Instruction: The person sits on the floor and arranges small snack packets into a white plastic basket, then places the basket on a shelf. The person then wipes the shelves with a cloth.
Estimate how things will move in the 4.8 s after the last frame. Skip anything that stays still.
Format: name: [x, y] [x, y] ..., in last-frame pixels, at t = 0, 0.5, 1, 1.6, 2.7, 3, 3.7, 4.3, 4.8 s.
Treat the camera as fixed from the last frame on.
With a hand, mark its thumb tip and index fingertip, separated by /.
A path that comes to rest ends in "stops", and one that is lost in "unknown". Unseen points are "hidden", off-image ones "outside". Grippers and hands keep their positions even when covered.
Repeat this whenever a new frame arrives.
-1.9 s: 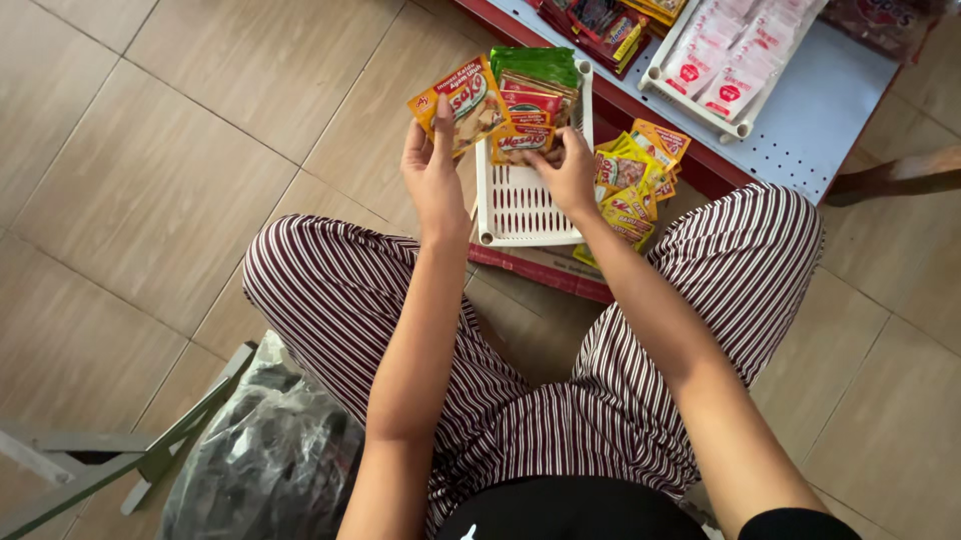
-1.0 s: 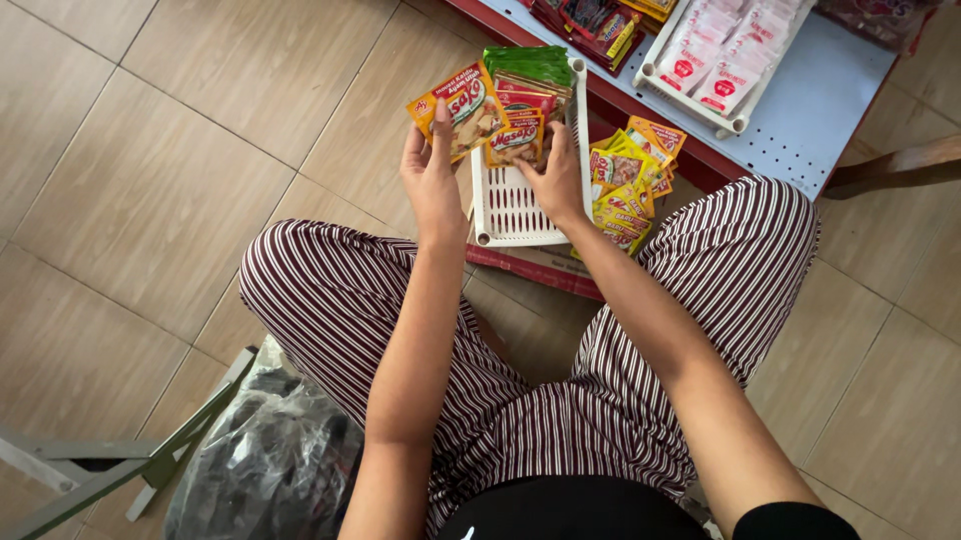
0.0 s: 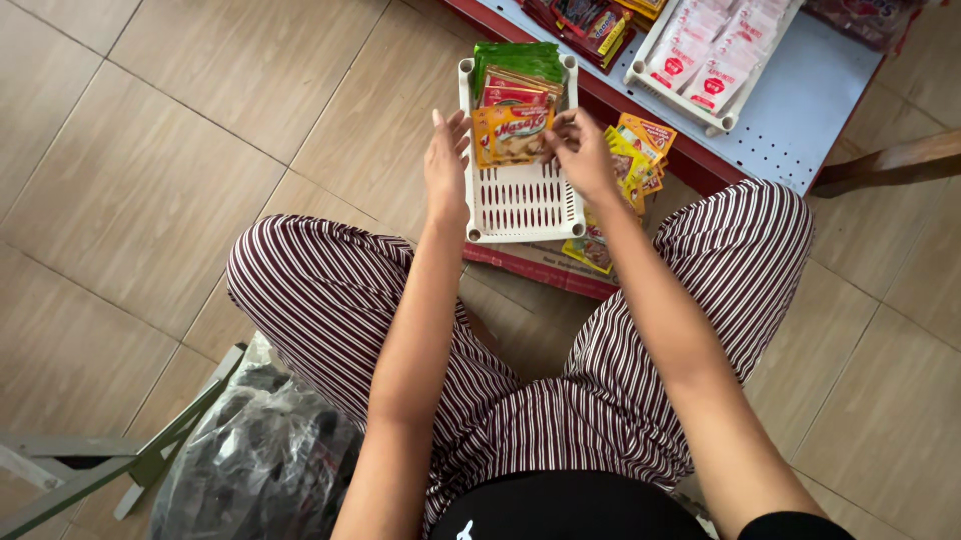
left hand: [436, 119]/[461, 114] [454, 120]/[469, 117] [463, 109]/[480, 101] [472, 118]/[486, 99] [473, 118]/[489, 101] [470, 119]/[479, 107] [473, 117]/[488, 94] [547, 141]/[539, 118] [548, 147]/[543, 129]
right hand: [544, 131]/[546, 130] [506, 168]/[540, 130] [514, 155]/[552, 123] [519, 153]/[570, 105] [517, 161]/[559, 115] [517, 165]/[551, 116] [528, 154]/[563, 110] [650, 168]/[656, 149] [643, 160]/[652, 155]

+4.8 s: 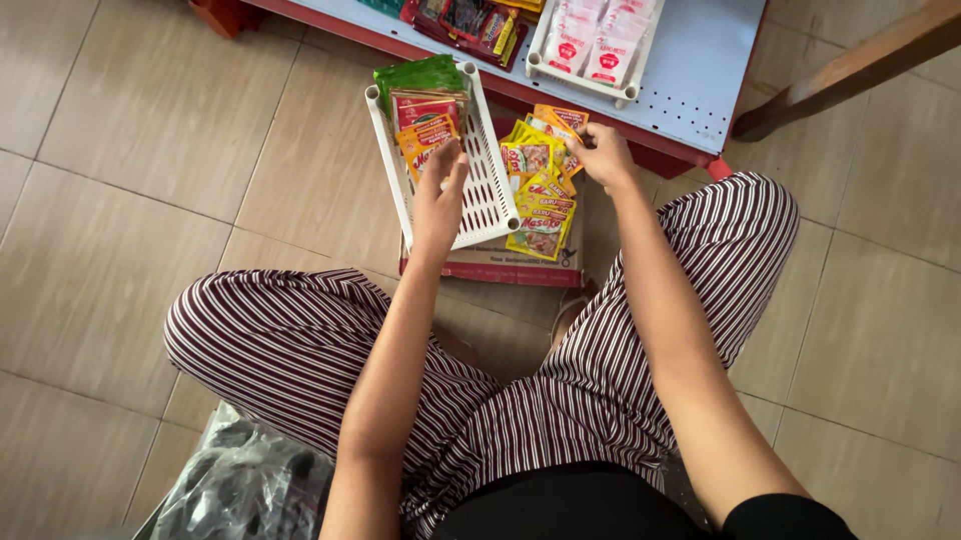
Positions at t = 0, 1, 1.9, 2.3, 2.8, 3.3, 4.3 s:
orange Masako packet: hidden hidden [450, 150] [442, 163] [459, 176] [473, 143] [438, 154]
bunch of orange Masako packets: [560, 127] [473, 160] [371, 176] [368, 168] [393, 190] [314, 137] [276, 149]
left hand: [463, 160]/[455, 142] [477, 161]/[469, 137] [413, 150]/[404, 137] [421, 157]/[402, 142] [449, 172]/[420, 136] [369, 140]/[343, 120] [351, 141]/[332, 127]
right hand: [568, 143]/[577, 136] [535, 135]/[528, 127] [473, 171]/[467, 152] [454, 204]/[454, 165] [486, 174]/[490, 166] [487, 154]/[486, 141] [447, 172]/[466, 142]

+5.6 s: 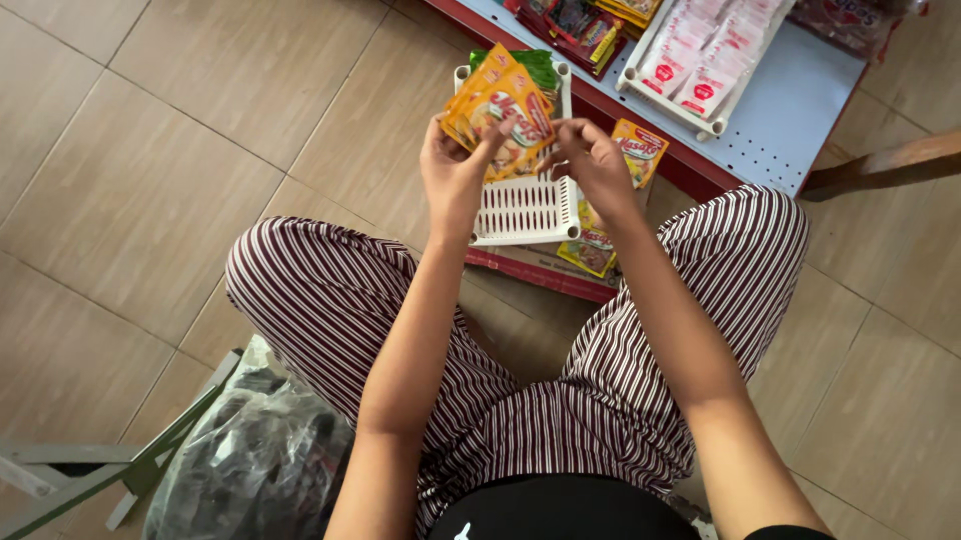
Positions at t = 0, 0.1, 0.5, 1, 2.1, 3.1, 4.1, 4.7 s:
orange Masako packet: [509, 123] [527, 130] [556, 133] [545, 143] [524, 145] hidden hidden hidden
orange Masako packet: hidden hidden [520, 115] [477, 88] [476, 93] [535, 150] [513, 162] [512, 161]
bunch of orange Masako packets: [494, 106] [504, 111] [514, 110] [474, 73] [475, 80] [516, 112] [444, 85] [449, 91]
left hand: [499, 126]/[480, 114] [519, 133]/[494, 115] [526, 139]/[510, 121] [469, 98]/[455, 85] [454, 97]/[456, 90] [507, 132]/[503, 123] [430, 103]/[429, 100] [437, 110]/[436, 105]
right hand: [561, 133]/[549, 131] [551, 149]/[548, 145] [572, 158]/[577, 141] [561, 154]/[566, 145] [521, 168]/[560, 129] [550, 169]/[548, 164] [530, 171]/[538, 166] [524, 173]/[551, 141]

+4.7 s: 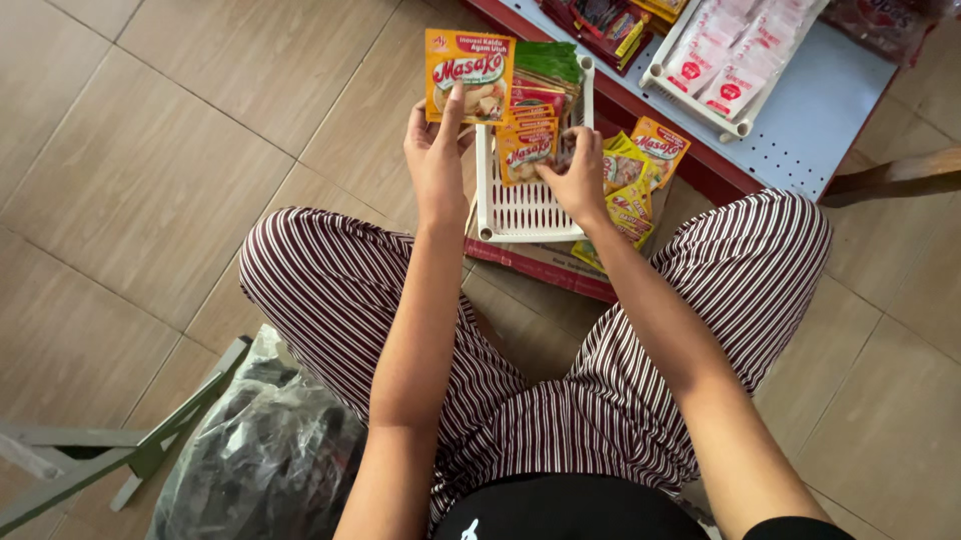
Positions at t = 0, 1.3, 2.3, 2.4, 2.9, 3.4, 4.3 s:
bunch of orange Masako packets: [468, 77] [529, 166] [525, 145] [528, 141] [537, 140] [538, 134] [546, 147]
left hand: [456, 96]/[454, 92] [474, 148]/[508, 142] [487, 139]/[492, 120] [490, 135]/[494, 114] [498, 128]/[498, 106] [500, 126]/[498, 105] [518, 119]/[512, 90]
right hand: [539, 165]/[568, 133] [546, 172]/[554, 166] [517, 177]/[566, 118] [520, 176]/[565, 119] [525, 171]/[575, 117] [525, 169]/[573, 115] [608, 147]/[630, 125]

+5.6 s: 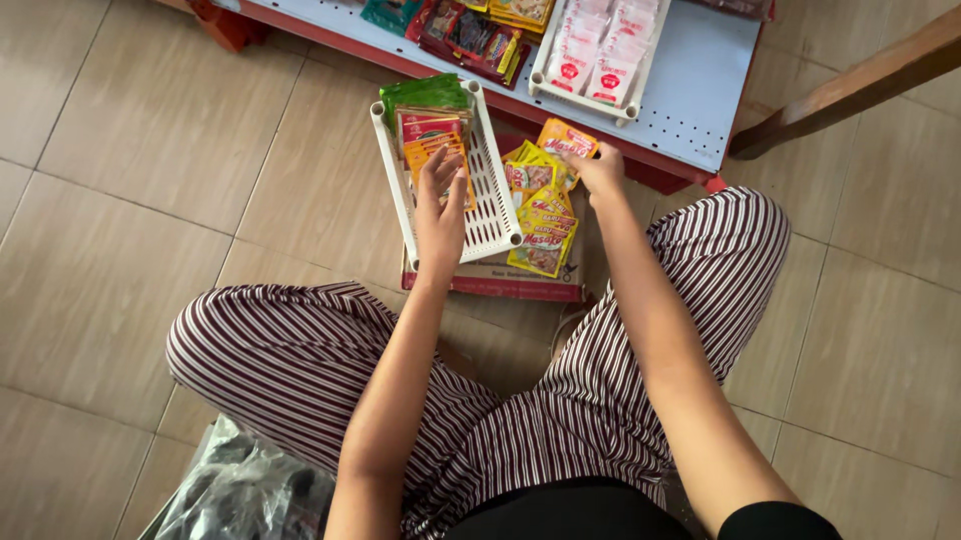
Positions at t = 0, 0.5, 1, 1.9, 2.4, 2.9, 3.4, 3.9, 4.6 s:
orange Masako packet: [565, 148] [557, 150] [486, 166] [443, 185] [441, 185] [437, 197] [437, 197] hidden hidden
orange Masako packet: hidden hidden hidden [367, 131] [384, 127] [389, 138] [460, 153] [446, 192] [447, 188]
left hand: [460, 176]/[445, 150] [476, 173]/[473, 156] [476, 182]/[468, 178] [340, 146]/[356, 144] [355, 142]/[368, 139] [363, 149]/[375, 147] [427, 163]/[439, 162] [384, 167]/[418, 163] [405, 181]/[424, 171]
right hand: [564, 154]/[575, 145] [561, 151]/[562, 136] [512, 149]/[509, 150] [461, 184]/[467, 182] [456, 180]/[473, 173] [461, 162]/[479, 161] [474, 159]/[475, 151] [456, 193]/[466, 190] [447, 212]/[470, 162]

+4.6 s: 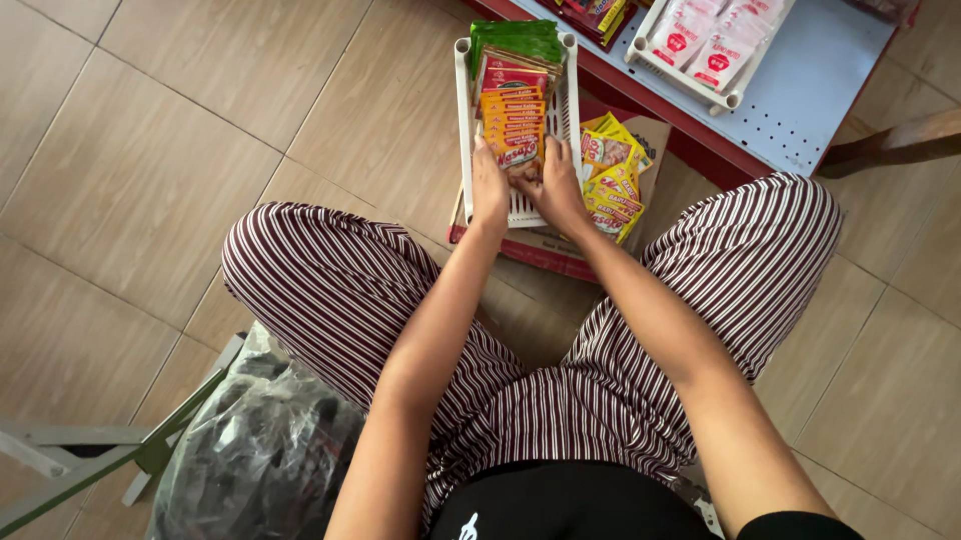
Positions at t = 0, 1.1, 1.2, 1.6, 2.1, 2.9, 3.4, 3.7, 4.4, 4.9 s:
orange Masako packet: [517, 154] [530, 142] [532, 140] [530, 136] [531, 136] [528, 137] [524, 140] [524, 138] [531, 139] [531, 139]
left hand: [476, 139]/[496, 133] [526, 123]/[494, 85] [527, 125]/[498, 85] [516, 125]/[505, 86] [503, 127]/[489, 101] [502, 122]/[483, 92] [490, 123]/[476, 99] [488, 121]/[476, 98] [511, 113]/[487, 86] [543, 128]/[532, 102]
right hand: [511, 179]/[547, 133] [521, 172]/[563, 112] [520, 168]/[562, 108] [518, 172]/[568, 106] [521, 168]/[577, 104] [513, 168]/[570, 107] [512, 171]/[569, 109] [511, 171]/[567, 109] [633, 171]/[649, 148] [600, 215]/[632, 151]

